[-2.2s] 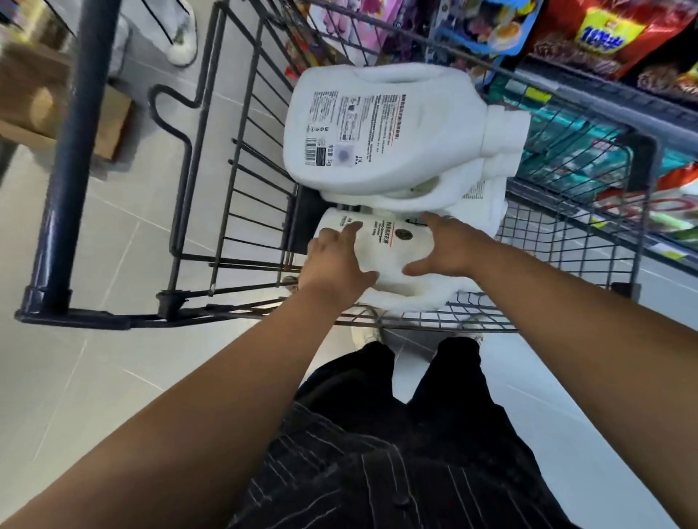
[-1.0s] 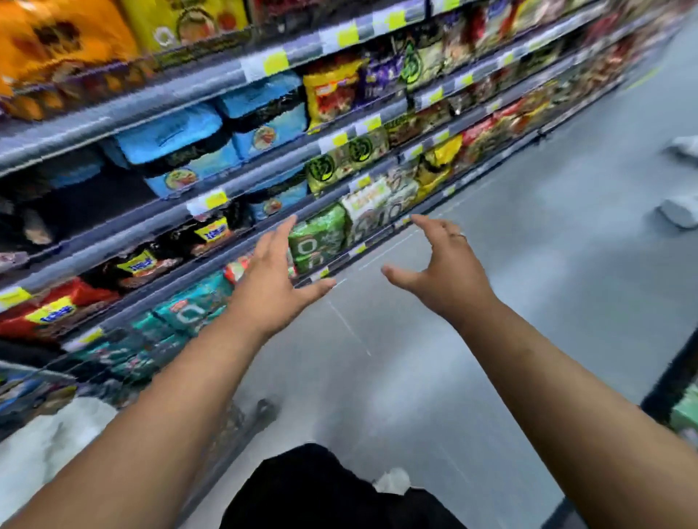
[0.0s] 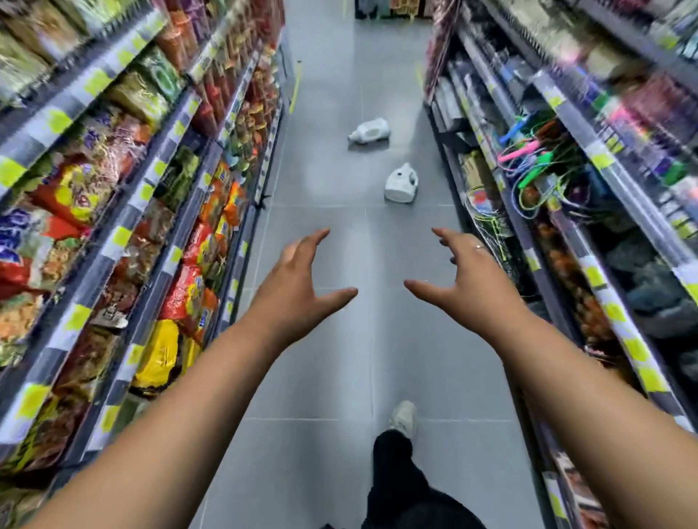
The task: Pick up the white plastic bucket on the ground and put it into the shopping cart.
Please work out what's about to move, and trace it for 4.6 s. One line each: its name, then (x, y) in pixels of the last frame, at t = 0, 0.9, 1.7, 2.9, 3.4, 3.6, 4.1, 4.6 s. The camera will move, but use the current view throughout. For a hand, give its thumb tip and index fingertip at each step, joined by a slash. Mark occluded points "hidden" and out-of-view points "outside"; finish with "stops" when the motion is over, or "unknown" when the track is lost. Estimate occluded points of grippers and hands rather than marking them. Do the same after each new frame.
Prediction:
white plastic laundry detergent jug: (401, 184) (401, 184) (401, 184) (401, 184) (402, 185) (401, 183) (404, 167) (412, 114)
left hand: (353, 288)/(324, 227) (371, 59)/(364, 36) (418, 31)/(423, 22) (409, 154)/(416, 151) (411, 172)/(412, 170) (410, 171)/(412, 169) (412, 155)/(413, 154) (427, 100)/(432, 99)
right hand: (407, 282)/(434, 229) (392, 75)/(412, 57) (429, 47)/(448, 45) (401, 169)/(411, 180) (405, 188)/(412, 196) (404, 186)/(412, 195) (405, 170)/(416, 180) (410, 114)/(421, 122)

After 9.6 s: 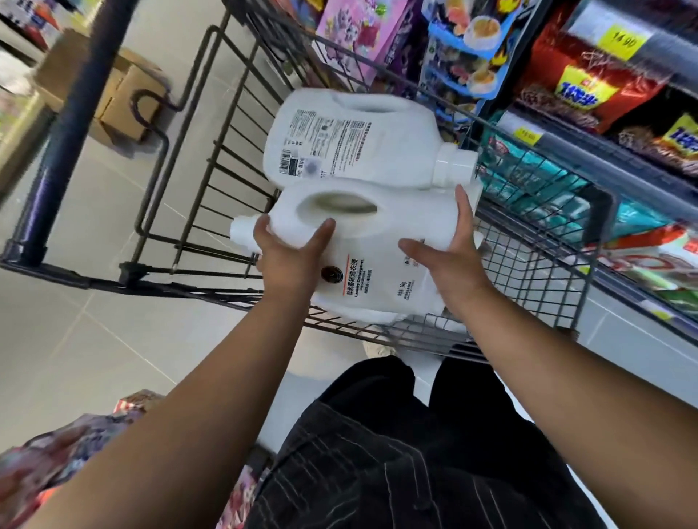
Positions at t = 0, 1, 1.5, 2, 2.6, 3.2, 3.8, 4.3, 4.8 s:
white plastic laundry detergent jug: (360, 251) (378, 276) (368, 273) (363, 271) (365, 272) (370, 279) (370, 279) hidden hidden
left hand: (338, 220)/(269, 215) (392, 262)/(352, 207) (383, 276)/(347, 217) (353, 325)/(348, 235) (357, 303)/(345, 230) (404, 278)/(380, 209) outside unknown
right hand: (397, 249)/(448, 191) (408, 261)/(453, 211) (407, 261)/(446, 206) (392, 302)/(420, 230) (392, 289)/(433, 227) (443, 286)/(494, 218) outside unknown

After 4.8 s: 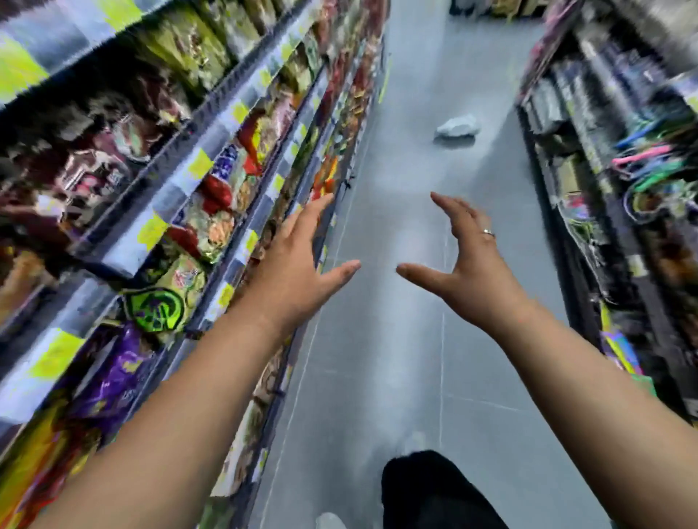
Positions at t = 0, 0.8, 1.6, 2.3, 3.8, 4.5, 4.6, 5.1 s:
white plastic laundry detergent jug: (458, 128) (458, 128) (458, 128) (458, 128) (463, 126) (461, 102) (460, 91) (461, 17)
left hand: (358, 262)/(332, 192) (447, 27)/outside outside (474, 14)/(469, 8) (455, 130)/(447, 123) (457, 102)/(447, 97) (458, 91)/(447, 86) (471, 16)/(449, 7)
right hand: (398, 268)/(431, 195) (474, 33)/outside outside (487, 11)/(500, 6) (468, 127)/(474, 117) (467, 101)/(472, 95) (468, 90)/(471, 83) (471, 15)/(467, 4)

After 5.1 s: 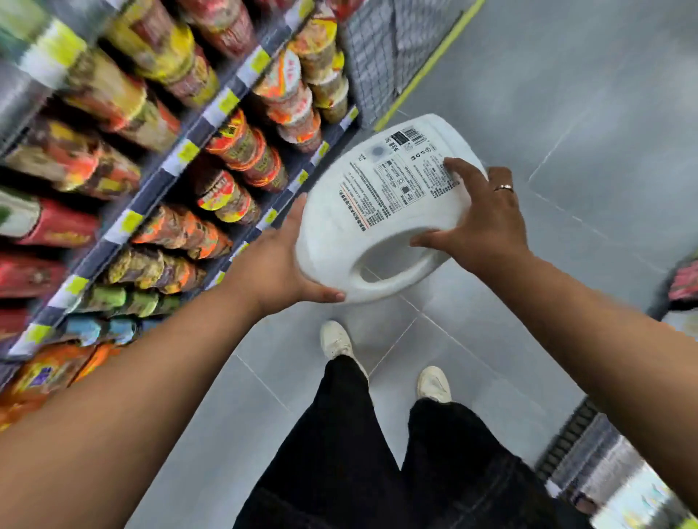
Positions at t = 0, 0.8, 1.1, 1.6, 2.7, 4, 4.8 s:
white plastic laundry detergent jug: (387, 207) hidden hidden hidden hidden outside outside

